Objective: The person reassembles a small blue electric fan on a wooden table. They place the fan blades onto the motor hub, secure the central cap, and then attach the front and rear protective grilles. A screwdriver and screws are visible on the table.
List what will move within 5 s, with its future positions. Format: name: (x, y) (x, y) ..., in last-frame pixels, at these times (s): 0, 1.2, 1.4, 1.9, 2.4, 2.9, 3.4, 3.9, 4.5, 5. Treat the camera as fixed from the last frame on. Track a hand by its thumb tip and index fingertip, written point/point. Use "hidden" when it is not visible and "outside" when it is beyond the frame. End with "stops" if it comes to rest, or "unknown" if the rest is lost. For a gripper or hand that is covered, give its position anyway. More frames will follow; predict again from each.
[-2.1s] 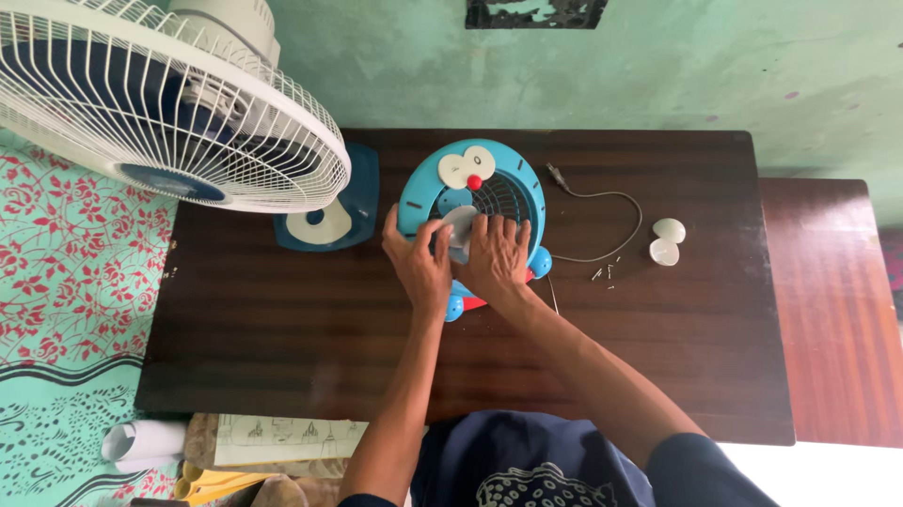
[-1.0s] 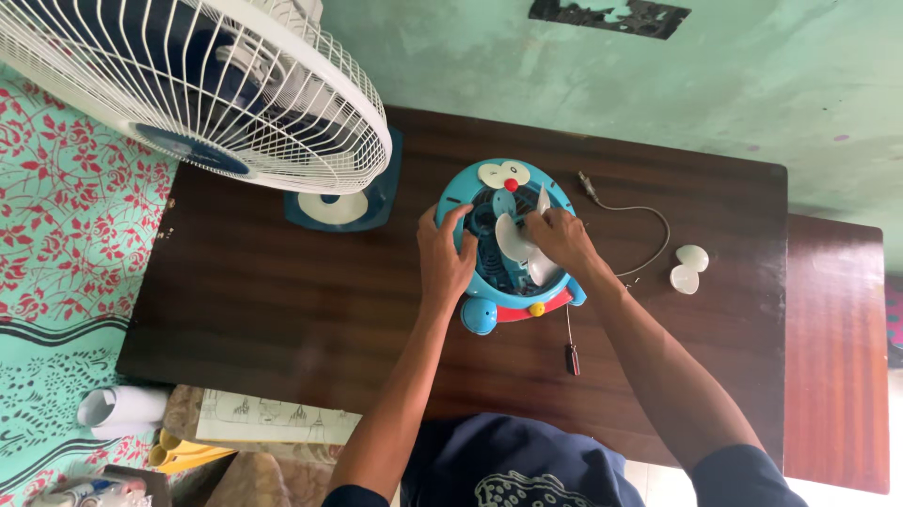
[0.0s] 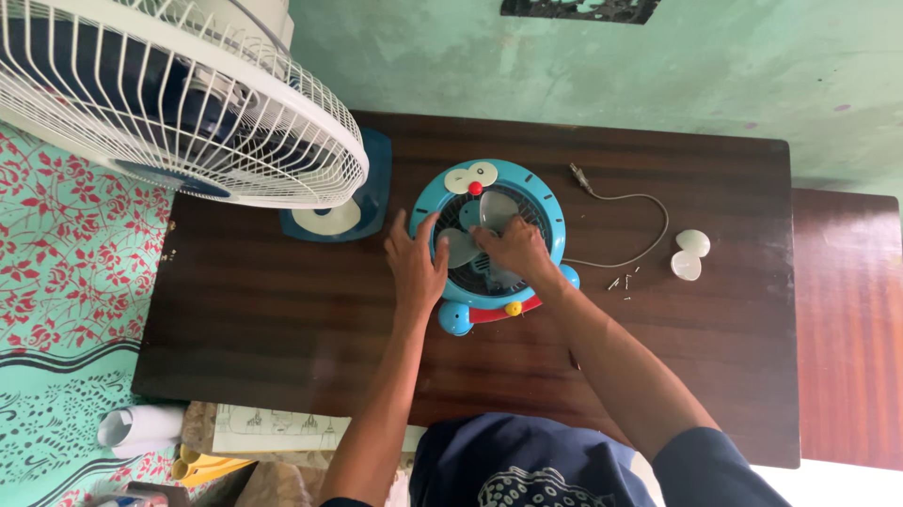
small blue cartoon fan housing: (488, 237) (491, 236) (490, 237) (502, 228) (506, 228) (512, 228) stops
translucent grey fan propeller: (488, 241) (494, 240) (493, 241) (500, 230) (503, 227) (506, 230) (506, 234) (507, 238) (509, 228) (511, 228)
left hand: (442, 240)/(435, 212) (482, 259)/(474, 242) (479, 268)/(474, 248) (452, 221)/(436, 190) (457, 231)/(428, 190) (462, 230)/(434, 186) (458, 230)/(434, 187) (460, 230)/(438, 185) (459, 231)/(436, 188) (463, 224)/(437, 185)
right hand: (475, 233)/(507, 236) (485, 249)/(507, 224) (484, 251)/(515, 220) (491, 243)/(520, 206) (497, 230)/(515, 195) (500, 231)/(518, 195) (499, 249)/(516, 205) (501, 245)/(507, 218) (501, 245)/(519, 196) (491, 260)/(523, 197)

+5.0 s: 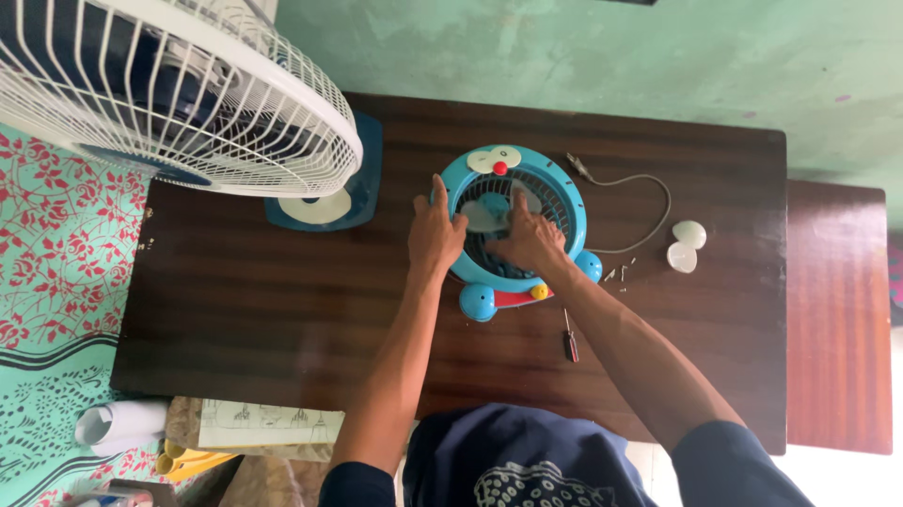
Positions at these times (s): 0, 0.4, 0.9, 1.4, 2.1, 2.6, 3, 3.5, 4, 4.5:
translucent grey fan propeller: (509, 220) (508, 219) (505, 219) (505, 222) (504, 229) (506, 231) (506, 230) (510, 241) stops
left hand: (460, 215)/(434, 175) (463, 216)/(434, 175) (462, 215)/(431, 174) (465, 221)/(431, 183) (458, 229)/(428, 193) (458, 230)/(427, 192) (458, 233)/(429, 194) (490, 240)/(489, 237) (494, 266)/(491, 229) (501, 277)/(497, 228)
right hand: (489, 252)/(522, 188) (486, 251)/(525, 182) (488, 247)/(518, 179) (487, 249)/(524, 181) (490, 255)/(517, 184) (489, 253)/(520, 183) (493, 260)/(526, 190) (504, 258)/(529, 242) (511, 253)/(524, 246) (525, 252)/(526, 249)

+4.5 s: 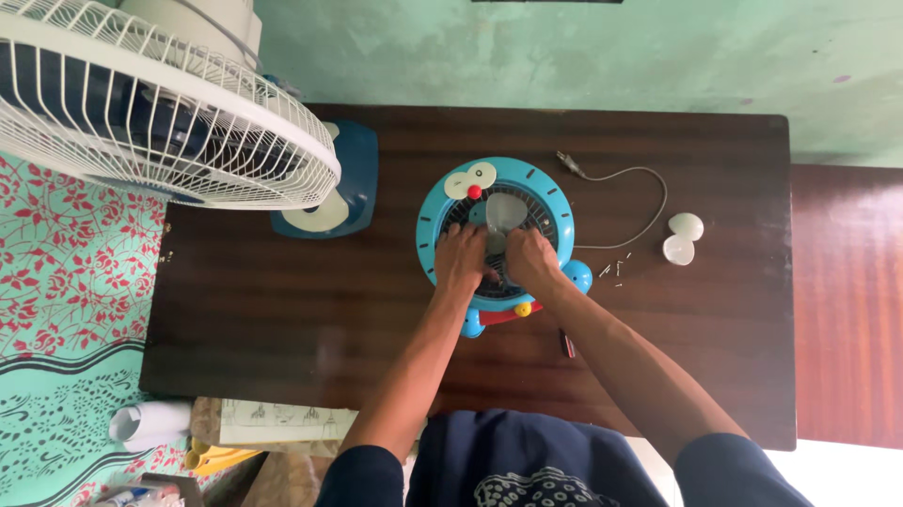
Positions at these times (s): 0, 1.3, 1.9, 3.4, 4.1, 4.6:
left hand: (491, 280)/(485, 233) (505, 262)/(486, 210) (496, 227)/(490, 205) (477, 230)/(464, 196) stops
right hand: (516, 255)/(517, 252) (551, 247)/(578, 212) (560, 243)/(582, 210) (510, 229)/(512, 220) stops

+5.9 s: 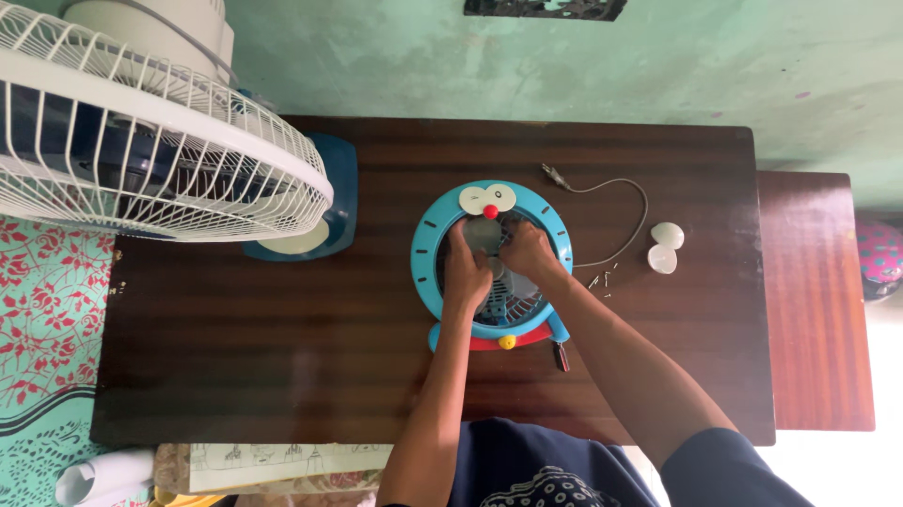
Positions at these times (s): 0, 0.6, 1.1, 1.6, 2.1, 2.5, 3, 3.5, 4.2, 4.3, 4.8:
left hand: (479, 251)/(463, 215) (510, 277)/(475, 239) (504, 280)/(475, 240) (500, 275)/(478, 262) (488, 246)/(478, 233) (487, 256)/(476, 246) (480, 255)/(465, 231) (480, 250)/(468, 224) (482, 260)/(463, 243) (484, 271)/(459, 252) (495, 291)/(498, 249)
right hand: (505, 242)/(502, 221) (508, 250)/(507, 247) (502, 261)/(501, 250) (509, 261)/(515, 257) (501, 277)/(514, 237) (486, 288)/(510, 263) (539, 290)/(520, 261) (562, 266)/(566, 224) (516, 288)/(509, 269) (519, 274)/(508, 262) (539, 264)/(523, 230)

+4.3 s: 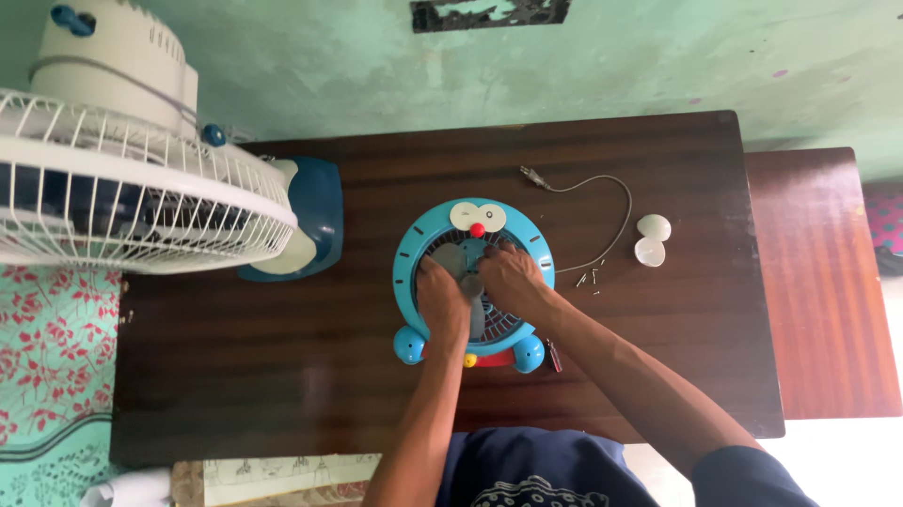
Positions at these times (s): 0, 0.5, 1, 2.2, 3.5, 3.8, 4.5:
left hand: (460, 277)/(434, 260) (473, 296)/(471, 254) (464, 328)/(463, 266) (493, 323)/(457, 266) stops
right hand: (495, 277)/(484, 266) (508, 267)/(489, 234) (572, 242)/(574, 222) (525, 287)/(521, 285) (486, 282)/(494, 266) (486, 276)/(496, 263) (488, 290)/(501, 271)

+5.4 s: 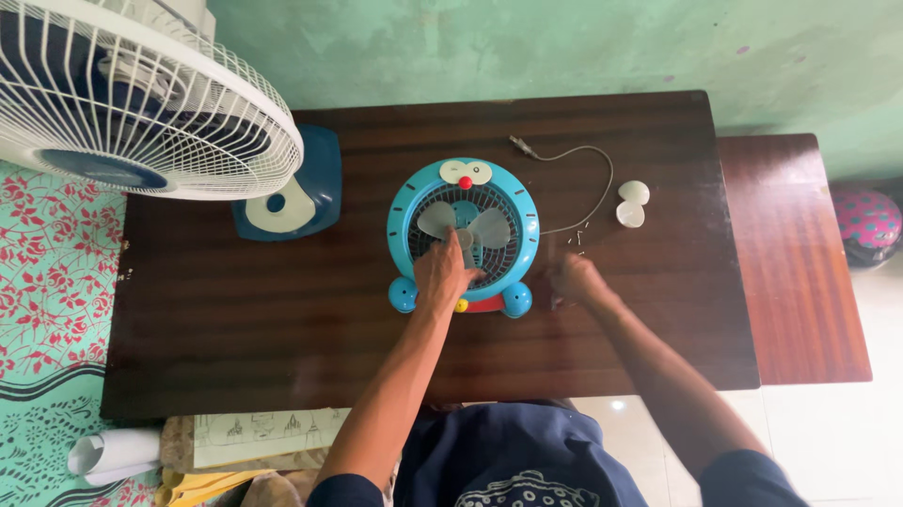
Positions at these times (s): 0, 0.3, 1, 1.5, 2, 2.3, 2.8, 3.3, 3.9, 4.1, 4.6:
small blue cartoon fan housing: (463, 234) (467, 244) (460, 239) (466, 239) (466, 224) stops
translucent grey fan propeller: (463, 238) (469, 247) (460, 243) (463, 242) (460, 229) (459, 215) (462, 220) (459, 215) (462, 224) (467, 219) (459, 223)
screwdriver with dark red handle: (556, 289) (539, 231) (485, 246) (476, 239) (470, 229) (472, 208) (469, 211) (466, 212) (475, 219) stops
left hand: (482, 276)/(448, 224) (480, 276)/(454, 242) (484, 273)/(445, 235) (468, 258)/(441, 228) (415, 229)/(386, 203) (464, 234)/(439, 203) (452, 233)/(447, 229) (472, 245)/(445, 225) (481, 253)/(450, 237) (482, 249)/(451, 229) (414, 222)/(397, 216)
right hand: (547, 272)/(550, 285) (548, 232)/(531, 224) (515, 245)/(498, 242) (489, 251)/(482, 246) (484, 237)/(486, 238) (497, 220)/(485, 202) (491, 217)/(489, 206) (485, 224)/(487, 225) (497, 221)/(496, 221) (494, 224)/(493, 214) (504, 236)/(504, 240)

